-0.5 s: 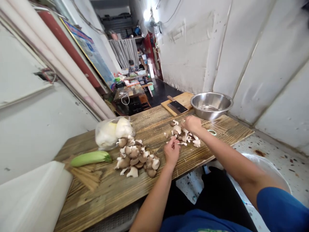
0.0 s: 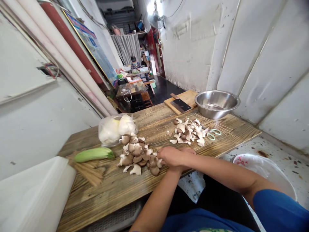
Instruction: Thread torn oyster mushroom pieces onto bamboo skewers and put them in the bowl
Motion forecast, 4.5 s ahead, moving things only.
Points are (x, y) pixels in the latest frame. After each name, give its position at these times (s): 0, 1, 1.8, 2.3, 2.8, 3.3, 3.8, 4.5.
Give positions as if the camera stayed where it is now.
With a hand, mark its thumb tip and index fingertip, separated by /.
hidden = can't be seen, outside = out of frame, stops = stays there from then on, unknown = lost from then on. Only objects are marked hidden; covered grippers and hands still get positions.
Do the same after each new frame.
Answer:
oyster mushroom: (159, 161) (186, 140) (188, 142) (189, 144) (179, 136) hidden hidden hidden
oyster mushroom: hidden hidden hidden hidden (158, 160) (155, 158) (172, 139) (187, 140)
left hand: (195, 154)/(195, 154) (188, 143)/(186, 142) (190, 145)/(188, 144) (192, 147)/(189, 148) (183, 139)/(180, 137) unknown
right hand: (157, 161)/(159, 163) (192, 143)/(191, 138) (189, 145)/(188, 145) (191, 148)/(192, 149) (195, 127)/(196, 130) (158, 157)/(159, 154) (172, 138)/(174, 139) (189, 142)/(188, 141)

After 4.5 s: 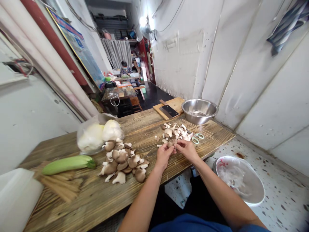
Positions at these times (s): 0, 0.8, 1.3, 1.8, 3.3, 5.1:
oyster mushroom: (172, 144) (175, 147) (166, 140) hidden hidden hidden
oyster mushroom: hidden hidden (144, 165) (143, 153) (174, 145) hidden
oyster mushroom: hidden hidden hidden hidden (138, 161) (151, 140)
left hand: (175, 146)/(174, 145) (177, 150)/(176, 151) (170, 142)/(169, 140) (172, 144)/(172, 142) (175, 148)/(174, 147) (171, 145)/(170, 143)
right hand: (174, 145)/(174, 145) (176, 150)/(177, 152) (181, 133)/(181, 136) (144, 150)/(148, 150) (176, 149)/(175, 149) (157, 142)/(159, 141)

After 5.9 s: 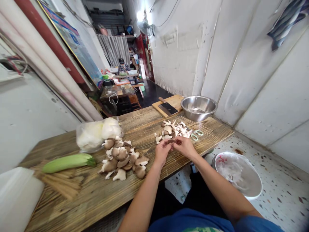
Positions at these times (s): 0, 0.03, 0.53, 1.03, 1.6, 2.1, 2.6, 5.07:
oyster mushroom: (172, 140) (172, 141) (174, 143) (165, 136) hidden hidden hidden hidden
oyster mushroom: (142, 161) (142, 161) (142, 161) (142, 161) (142, 161) (147, 149) (170, 138) hidden
oyster mushroom: (140, 171) (140, 171) (140, 171) (140, 171) (140, 171) (140, 171) (140, 171) (155, 136)
left hand: (172, 143)/(172, 141) (173, 144)/(173, 141) (174, 147)/(174, 146) (166, 139)/(165, 136) unknown
right hand: (174, 144)/(172, 143) (174, 144)/(172, 144) (175, 148)/(176, 149) (178, 134)/(180, 139) (145, 151)/(150, 148) (154, 146)/(154, 147) (173, 139)/(172, 135) (155, 139)/(156, 139)

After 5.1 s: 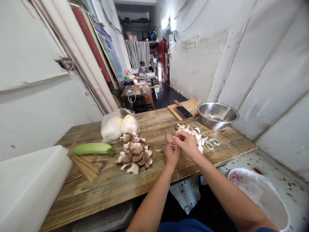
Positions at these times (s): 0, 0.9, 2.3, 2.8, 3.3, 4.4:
oyster mushroom: (170, 137) (183, 145) hidden hidden hidden hidden
oyster mushroom: hidden (148, 155) (146, 156) (175, 133) (187, 143) (186, 148)
right hand: (170, 140)/(171, 141) (187, 148)/(187, 150) (148, 160)/(148, 156) (174, 138)/(173, 137) (187, 145)/(185, 146) (190, 149)/(189, 153)

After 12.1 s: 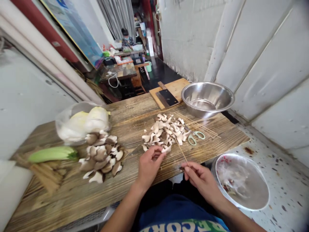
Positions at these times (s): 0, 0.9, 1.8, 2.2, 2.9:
bamboo skewer: (183, 155) (162, 125) (154, 162) stops
torn oyster mushroom piece: (167, 150) (156, 152) (139, 145) stops
left hand: (164, 153)/(163, 149) (155, 157)/(153, 152) (135, 146)/(134, 146) stops
right hand: (184, 165)/(181, 167) (158, 151)/(163, 160) (175, 184)/(163, 170) (175, 185)/(163, 171) (177, 185)/(165, 172)

